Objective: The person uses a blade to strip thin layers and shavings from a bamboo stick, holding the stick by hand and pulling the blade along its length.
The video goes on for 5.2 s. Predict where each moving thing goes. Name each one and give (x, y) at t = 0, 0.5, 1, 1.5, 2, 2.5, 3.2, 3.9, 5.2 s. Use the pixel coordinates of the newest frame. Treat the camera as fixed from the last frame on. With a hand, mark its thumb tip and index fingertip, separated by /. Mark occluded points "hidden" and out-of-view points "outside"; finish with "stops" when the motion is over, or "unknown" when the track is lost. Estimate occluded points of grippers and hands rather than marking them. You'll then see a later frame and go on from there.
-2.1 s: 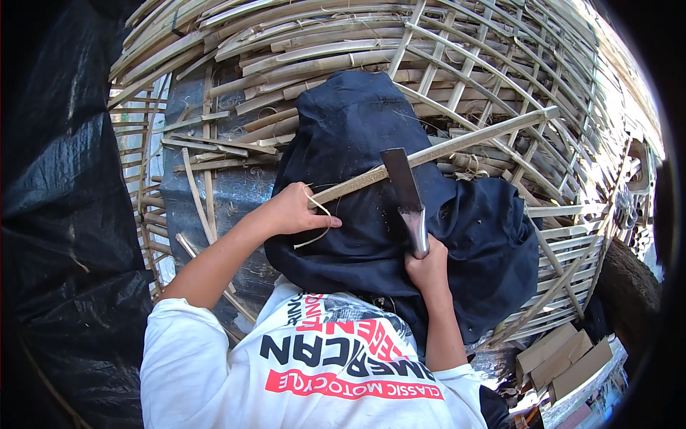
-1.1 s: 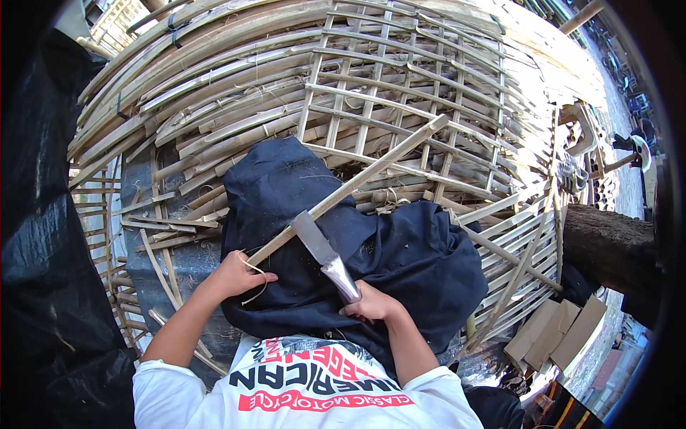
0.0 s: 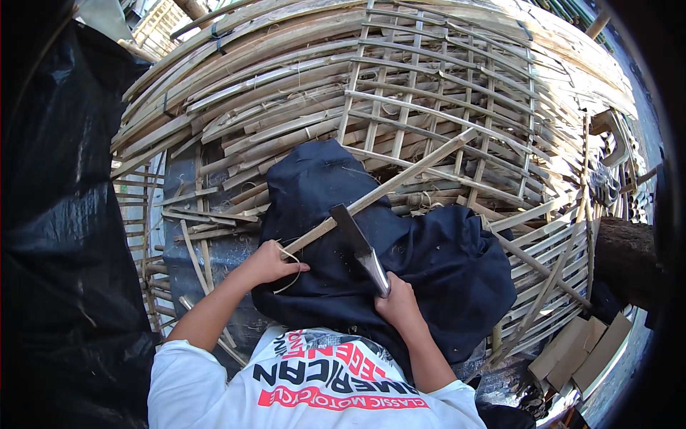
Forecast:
long split bamboo stick: (381, 191) (384, 189) (376, 189) (370, 198) (381, 194) (387, 221) (374, 192) (390, 223) (306, 153)
metal-handled knife with square-tipped blade: (363, 252) (390, 238) (368, 246) (368, 248) (368, 266) (372, 261) (366, 250) (378, 265) (401, 256)
left hand: (307, 270)/(291, 264) (310, 269)/(294, 263) (309, 270)/(292, 264) (308, 271)/(287, 264) (306, 270)/(291, 266) (308, 272)/(293, 267) (309, 273)/(285, 275) (310, 275)/(285, 272) (298, 234)/(283, 258)
right hand: (383, 290)/(388, 284) (384, 292)/(387, 282) (375, 302)/(380, 297) (371, 309)/(377, 301) (363, 326)/(368, 315) (385, 301)/(387, 292) (368, 301)/(374, 298) (385, 301)/(389, 294) (376, 309)/(385, 306)

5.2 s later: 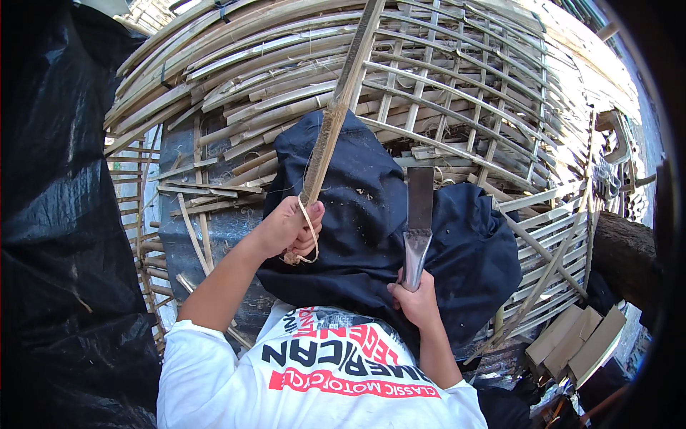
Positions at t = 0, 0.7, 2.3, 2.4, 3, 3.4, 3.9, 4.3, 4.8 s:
long split bamboo stick: (334, 116) (323, 134) (418, 199) (419, 190) (382, 168) (393, 162) (391, 164) (387, 163) (374, 168)
metal-handled knife with square-tipped blade: (418, 231) (506, 241) (574, 233) (571, 228) (400, 180) (416, 183) (379, 204) (379, 202) (360, 212)
left hand: (321, 200)/(302, 227) (433, 223)/(437, 232) (319, 201)/(307, 193) (320, 203)/(308, 197) (308, 212)/(297, 212) (310, 212)/(297, 209) (309, 210)/(296, 209) (311, 213)/(297, 211) (305, 220)/(298, 214)
right hand: (391, 284)/(400, 282) (442, 261)/(448, 256) (517, 251)/(525, 253) (516, 249)/(523, 252) (405, 226)/(404, 217) (412, 228)/(404, 228) (393, 241)/(385, 243) (383, 242)/(377, 248) (372, 248)/(368, 254)

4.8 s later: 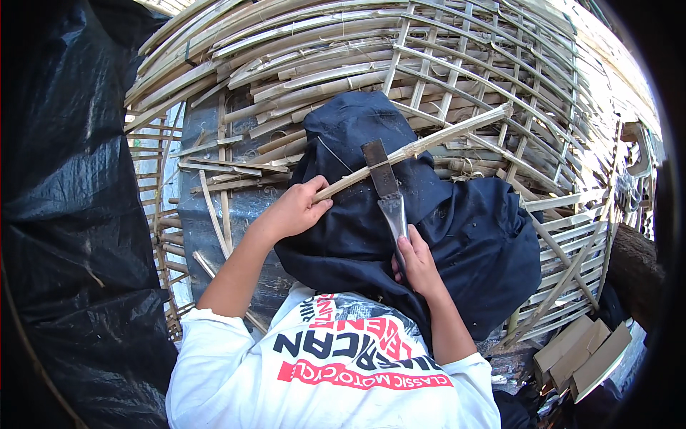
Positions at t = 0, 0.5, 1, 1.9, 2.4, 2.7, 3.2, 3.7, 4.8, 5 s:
long split bamboo stick: (405, 153) (378, 164) (358, 175) (374, 169) (381, 165) (383, 163) (383, 164) (386, 165) (389, 156) (390, 156)
metal-handled knife with square-tipped blade: (389, 197) (391, 194) (394, 196) (399, 196) (388, 200) (402, 192) (389, 196) (381, 197) (395, 198) (410, 187)
left hand: (332, 203)/(325, 196) (315, 217)/(305, 180) (258, 242)/(250, 234) (272, 234)/(266, 227) (274, 233)/(269, 227) (279, 236)/(274, 230) (281, 237)/(276, 231) (284, 236)/(278, 229) (291, 233)/(290, 229) (291, 229)/(294, 228)
right hand: (399, 236)/(393, 241) (400, 234)/(396, 242) (403, 233)/(395, 240) (412, 234)/(403, 241) (402, 237)/(395, 245) (411, 231)/(405, 240) (404, 233)/(401, 245) (400, 230)/(399, 240) (402, 237)/(399, 242) (413, 226)/(411, 238)

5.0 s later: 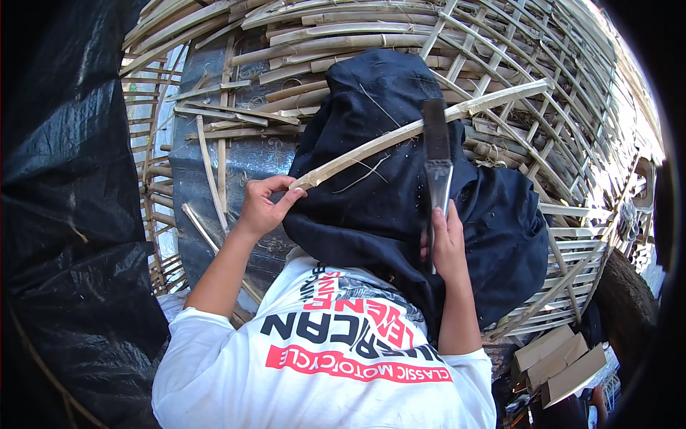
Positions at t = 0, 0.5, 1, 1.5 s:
long split bamboo stick: (420, 127) (423, 118) (430, 110) (433, 108)
metal-handled knife with square-tipped blade: (438, 164) (405, 173) (388, 171) (397, 171)
left hand: (298, 190)/(301, 189) (300, 195)/(305, 198) (321, 185)/(324, 200) (326, 185)/(326, 203)
right hand: (437, 206)/(430, 218) (413, 219)/(411, 225) (412, 213)/(423, 191) (421, 199)/(433, 174)

